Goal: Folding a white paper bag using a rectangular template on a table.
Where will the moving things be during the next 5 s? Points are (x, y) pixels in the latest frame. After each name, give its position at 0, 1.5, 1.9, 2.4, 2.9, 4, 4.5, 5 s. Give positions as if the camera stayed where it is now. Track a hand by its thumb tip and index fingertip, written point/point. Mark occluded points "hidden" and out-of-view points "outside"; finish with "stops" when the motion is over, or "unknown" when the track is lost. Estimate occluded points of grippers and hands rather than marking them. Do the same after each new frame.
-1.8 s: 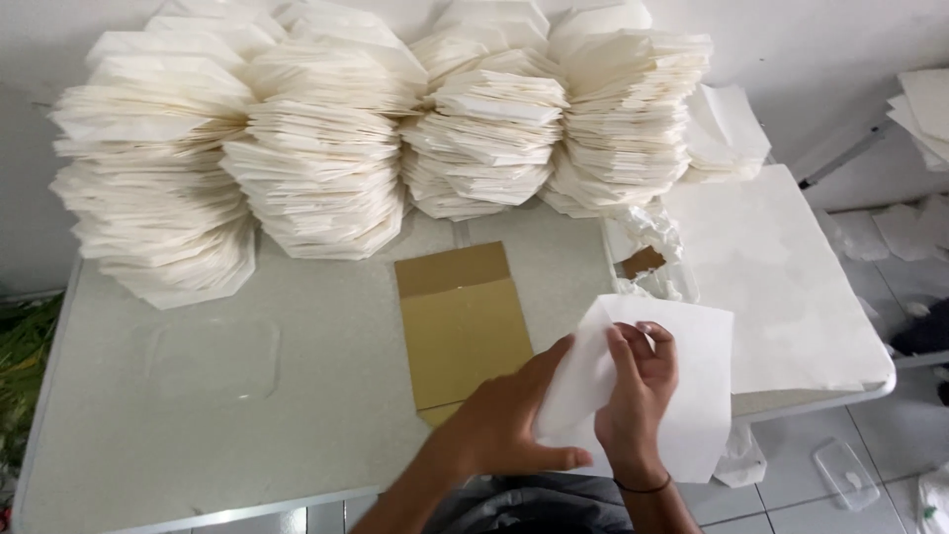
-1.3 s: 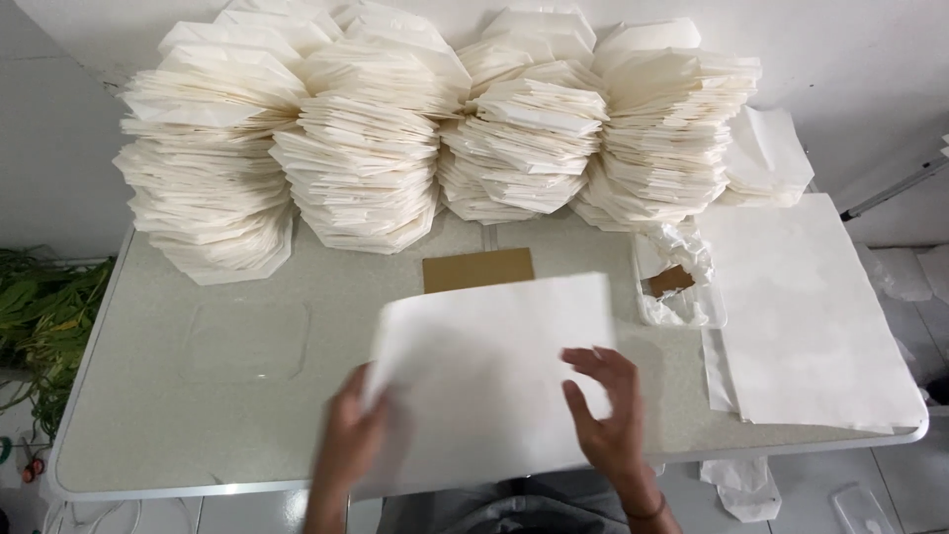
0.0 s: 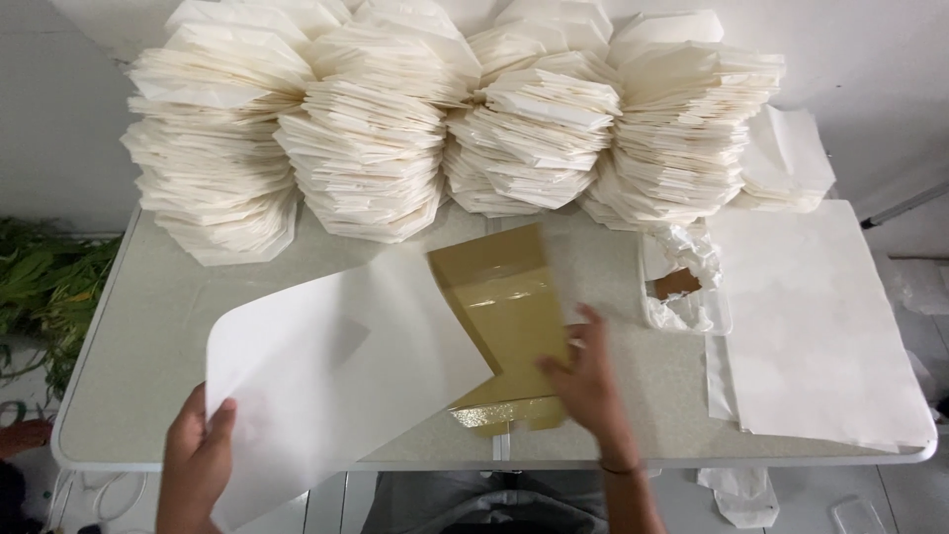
white paper sheet: (344, 371) (502, 342) stops
tan cardboard template: (507, 326) (518, 319) (517, 315) (512, 308) (513, 304) stops
left hand: (229, 399)/(235, 378) (478, 379)/(459, 330) (485, 389)/(458, 332) (483, 384)/(458, 329) (477, 380)/(455, 327) stops
right hand: (542, 359)/(574, 309) (510, 414)/(548, 337) (512, 407)/(549, 336) (516, 394)/(558, 333) (525, 395)/(561, 331) stops

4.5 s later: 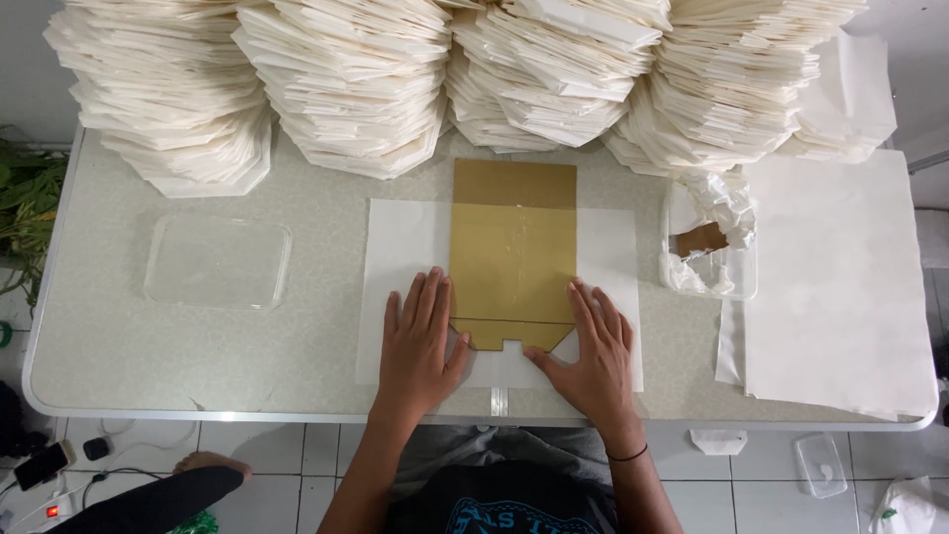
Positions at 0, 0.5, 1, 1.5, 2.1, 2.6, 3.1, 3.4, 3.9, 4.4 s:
left hand: (468, 335)/(450, 280) (476, 338)/(448, 281) (479, 336)/(448, 280) (477, 336)/(448, 280) (477, 337)/(448, 281) (479, 337)/(450, 280) (473, 341)/(438, 279) (410, 320)/(347, 288) (396, 308)/(341, 284) (469, 342)/(473, 324)
right hand: (527, 354)/(569, 283) (528, 350)/(567, 283) (529, 347)/(566, 282) (531, 344)/(565, 282) (530, 346)/(564, 282) (528, 346)/(568, 281) (559, 338)/(610, 294) (617, 333)/(668, 298) (610, 321)/(659, 292) (592, 318)/(634, 274)

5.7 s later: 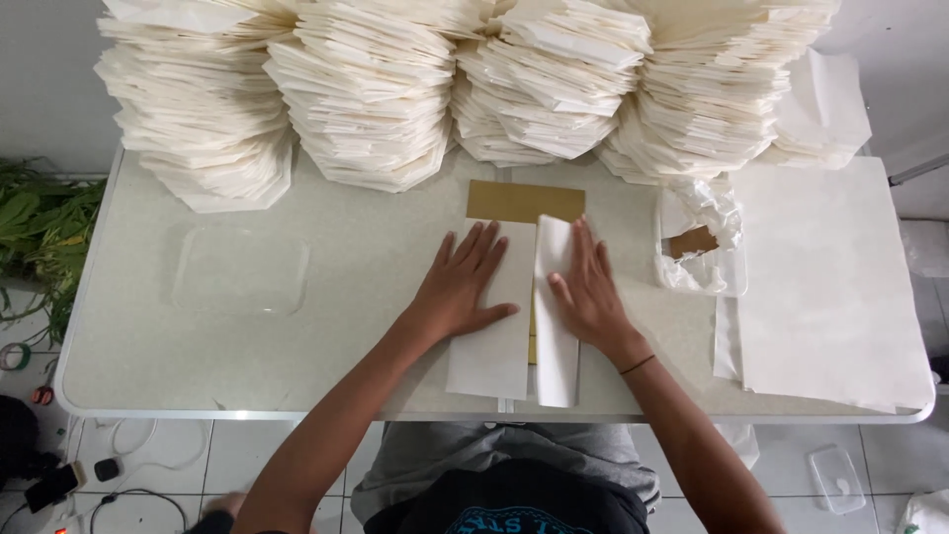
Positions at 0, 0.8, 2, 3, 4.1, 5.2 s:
left hand: (518, 308)/(506, 242) (527, 321)/(529, 268) (529, 331)/(529, 267) (511, 303)/(510, 250) (518, 302)/(512, 247) (514, 293)/(531, 255)
right hand: (547, 273)/(575, 223) (551, 232)/(571, 195) (558, 203)/(578, 169) (537, 284)/(553, 230) (517, 303)/(532, 239) (535, 279)/(550, 221)

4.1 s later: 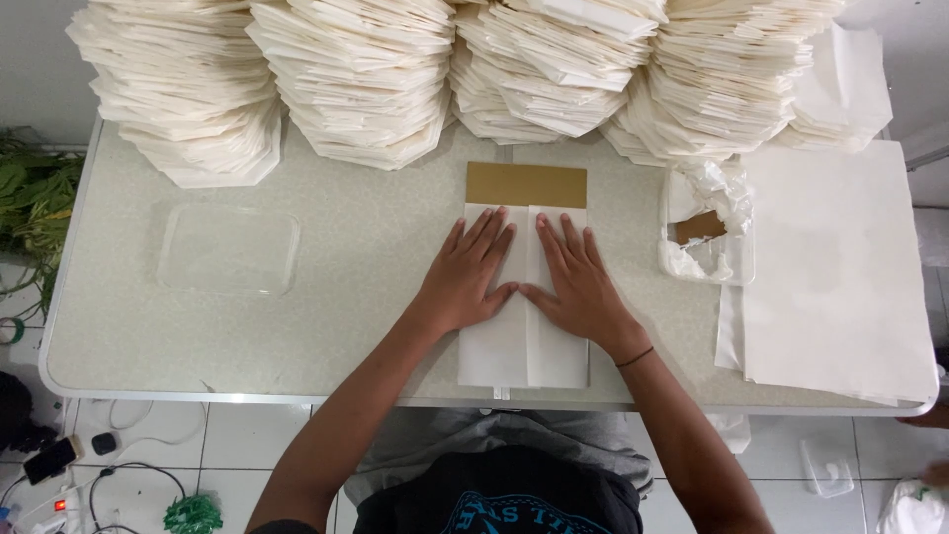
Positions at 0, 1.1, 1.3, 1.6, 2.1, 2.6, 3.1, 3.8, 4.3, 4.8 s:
white paper sheet: (525, 295) (521, 289) (520, 288) (520, 287) (519, 288) (520, 289) (518, 288) (515, 291) (508, 287) (507, 279)
tan cardboard template: (526, 185) (526, 185) (526, 185) (526, 185) (526, 185) (526, 185) (526, 185) (526, 185) (526, 185) (516, 238)
left hand: (519, 287)/(513, 229) (515, 277)/(533, 238) (514, 278)/(532, 240) (516, 276)/(535, 241) (516, 278)/(533, 246) (513, 278)/(520, 230) (514, 272)/(514, 225) (475, 366)/(473, 314) (428, 345)/(420, 322) (491, 321)/(466, 265)
right hand: (518, 288)/(535, 221) (537, 262)/(554, 202) (529, 272)/(540, 209) (522, 276)/(537, 212) (510, 291)/(530, 228) (521, 290)/(548, 227) (507, 303)/(537, 233) (599, 356)/(644, 338) (557, 345)/(588, 292) (532, 335)/(572, 264)

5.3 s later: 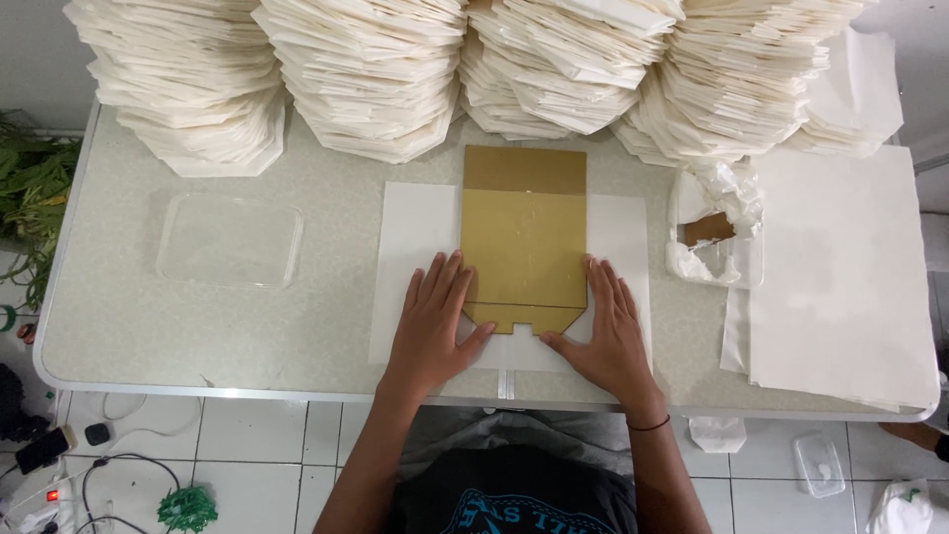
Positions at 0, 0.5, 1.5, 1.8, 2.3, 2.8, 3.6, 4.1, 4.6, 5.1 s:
tan cardboard template: (525, 239) (521, 239) (512, 167) stops
left hand: (495, 327)/(473, 271) (493, 328)/(477, 276) (493, 329)/(478, 278) (496, 331)/(477, 273) (415, 300)/(367, 280) (415, 299)/(365, 273) (425, 285)/(379, 260) (419, 278)/(397, 250) (478, 280)/(474, 236) (502, 304)/(499, 248)
right hand: (537, 337)/(588, 259) (538, 338)/(585, 259) (538, 337)/(586, 262) (542, 337)/(592, 265) (622, 319)/(673, 291) (602, 322)/(657, 275) (530, 263)/(543, 209) (529, 262)/(544, 209) (533, 257)/(543, 207) (533, 249)/(548, 203)

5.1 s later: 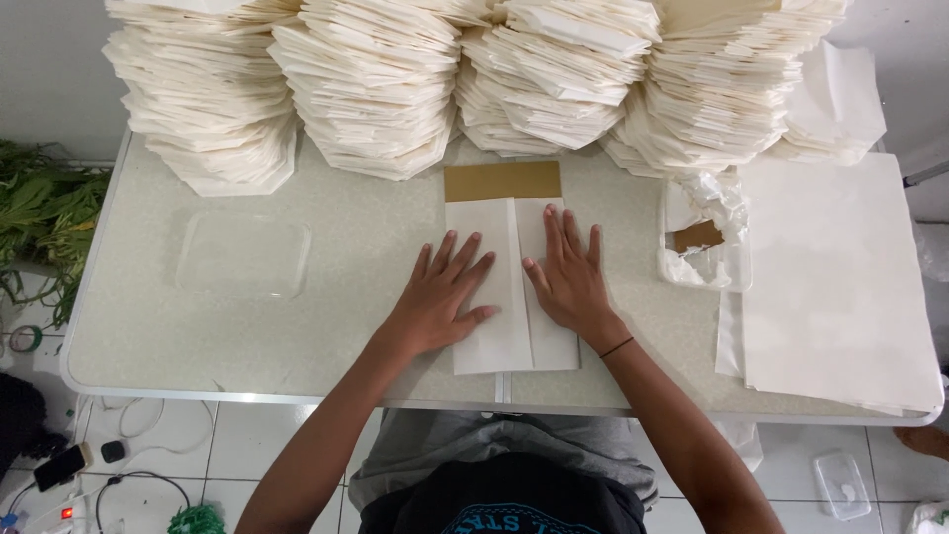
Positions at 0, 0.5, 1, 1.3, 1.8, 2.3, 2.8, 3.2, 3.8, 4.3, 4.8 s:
left hand: (497, 310)/(494, 258) (502, 270)/(491, 218) (503, 289)/(498, 228) (512, 301)/(509, 236) (485, 378)/(504, 315) (464, 367)/(490, 333) (501, 263)/(495, 214) (509, 283)/(505, 226) (508, 287)/(509, 229) (516, 298)/(513, 229) (517, 301)/(513, 229)
right hand: (527, 259)/(541, 215) (527, 248)/(532, 202) (524, 252)/(534, 204) (522, 252)/(529, 206) (523, 253)/(534, 208) (525, 254)/(534, 210) (523, 250)/(531, 205) (522, 250)/(527, 206) (522, 251)/(529, 205) (519, 250)/(524, 206) (513, 245)/(518, 195)

